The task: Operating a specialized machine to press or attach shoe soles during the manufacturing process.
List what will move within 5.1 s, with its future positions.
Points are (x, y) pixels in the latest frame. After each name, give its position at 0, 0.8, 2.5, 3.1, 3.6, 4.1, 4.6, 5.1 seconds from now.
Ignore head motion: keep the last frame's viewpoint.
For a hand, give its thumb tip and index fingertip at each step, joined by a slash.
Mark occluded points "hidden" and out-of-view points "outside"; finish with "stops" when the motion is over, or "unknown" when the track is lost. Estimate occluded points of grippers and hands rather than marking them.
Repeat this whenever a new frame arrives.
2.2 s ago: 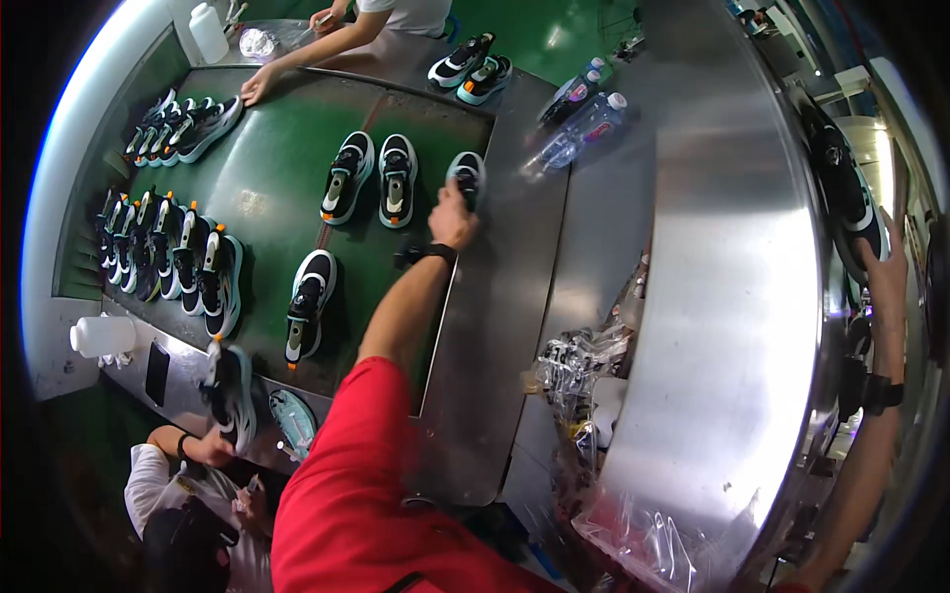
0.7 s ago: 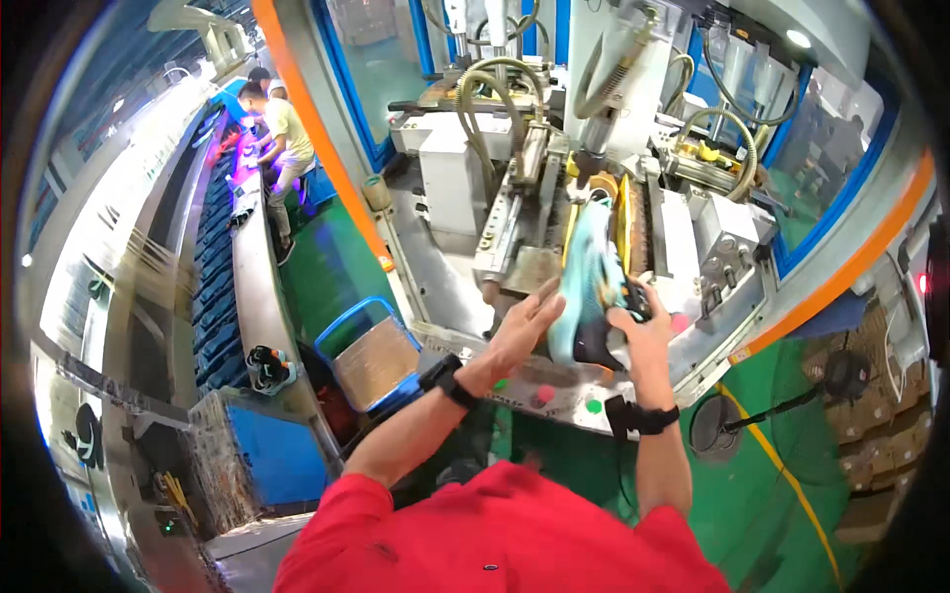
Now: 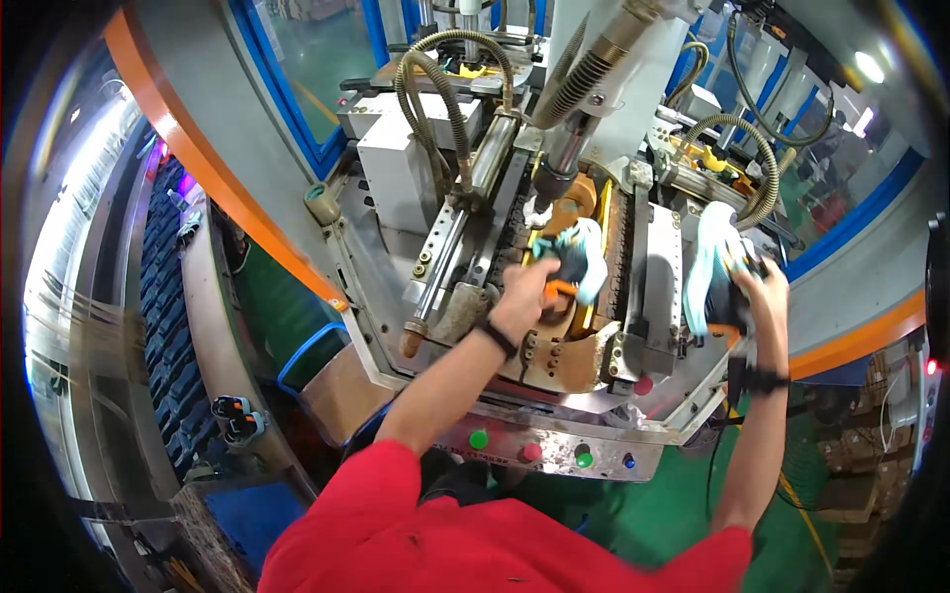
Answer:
black and turquoise sneaker: (718, 271) (573, 242) (582, 244) stops
black and turquoise sneaker: (574, 259) (316, 423) (373, 481) (356, 569) outside outside outside hidden
left hand: (555, 262)/(553, 271) (302, 480)/(307, 480) (356, 526)/(365, 519) (381, 582)/(381, 573) outside outside outside outside/(270, 592)
right hand: (737, 278)/(744, 263) (579, 226)/(598, 218) (664, 34)/(662, 26) (625, 79)/(626, 75) (120, 354)/(107, 342) unknown

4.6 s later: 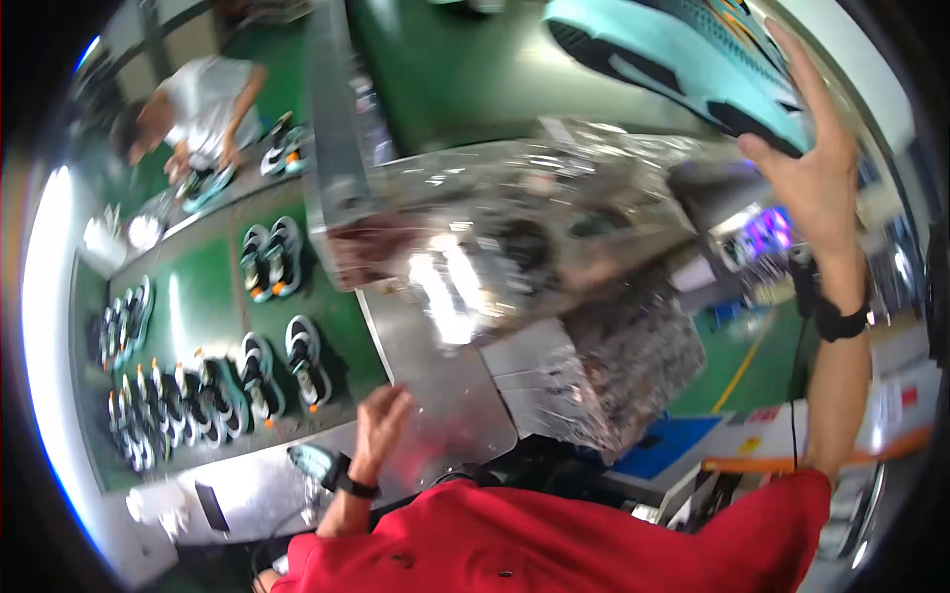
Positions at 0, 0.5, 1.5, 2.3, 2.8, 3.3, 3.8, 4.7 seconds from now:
black and turquoise sneaker: outside outside (697, 592) (722, 544) (697, 538) (691, 541) (667, 544) (399, 425)
black and turquoise sneaker: (683, 62) (713, 529) outside outside outside stops
left hand: (406, 402)/(399, 386) (721, 528)/(712, 542) outside/(693, 586) (710, 536)/(705, 534) (681, 529)/(677, 529) (673, 532)/(670, 532) (639, 546)/(638, 539) (380, 429)/(378, 431)
right hand: (754, 136)/(766, 36) (743, 540)/(784, 528) outside (691, 591)/outside (630, 549)/(639, 548) outside outside outside

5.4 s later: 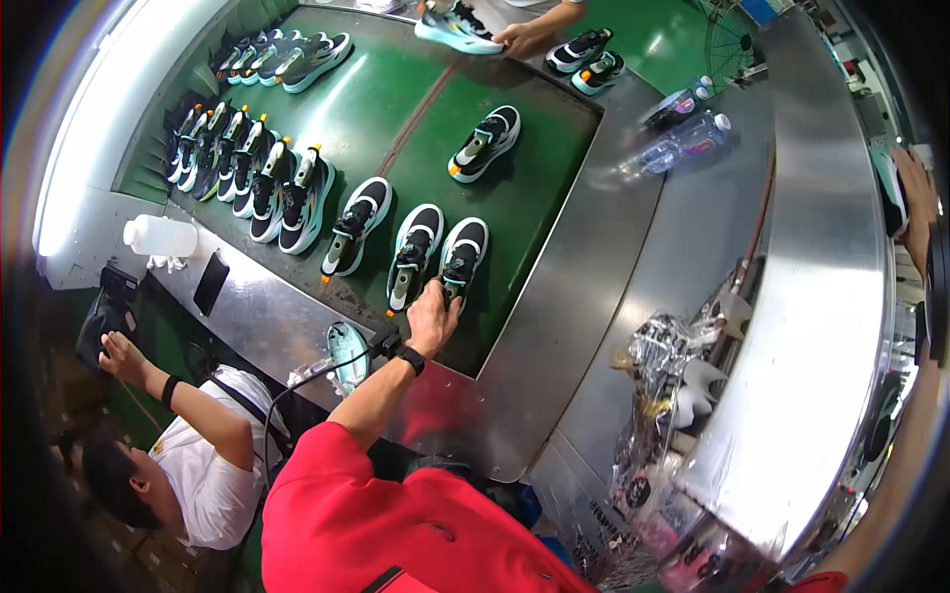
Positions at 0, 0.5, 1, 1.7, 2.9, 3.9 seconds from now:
black and turquoise sneaker: (462, 258) (458, 262) hidden hidden hidden (438, 268)
black and turquoise sneaker: outside outside outside outside outside (482, 538)
black and turquoise sneaker: (888, 190) (907, 266) hidden outside outside hidden
left hand: (457, 299)/(440, 289) (447, 318)/(433, 294) outside outside outside (459, 458)/(453, 457)
right hand: (912, 200)/(899, 149) (916, 301)/(926, 285) unknown

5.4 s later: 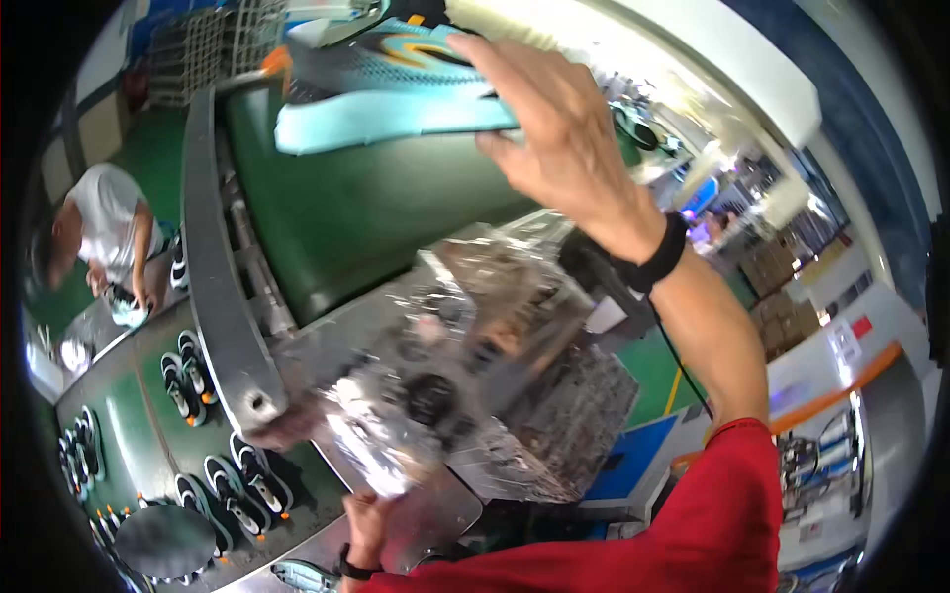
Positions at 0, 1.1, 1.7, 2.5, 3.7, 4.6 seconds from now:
black and turquoise sneaker: hidden outside (722, 574) (690, 532) (304, 490) (294, 490)
black and turquoise sneaker: (393, 89) outside outside (713, 566) hidden hidden
left hand: (396, 489)/(397, 494) outside/(719, 586) (713, 570)/(708, 569) (650, 541)/(640, 534) (298, 481)/(294, 487) (345, 520)/(337, 515)
right hand: (496, 125)/(464, 43) outside outside (721, 562)/(730, 558) outside (792, 552)/outside

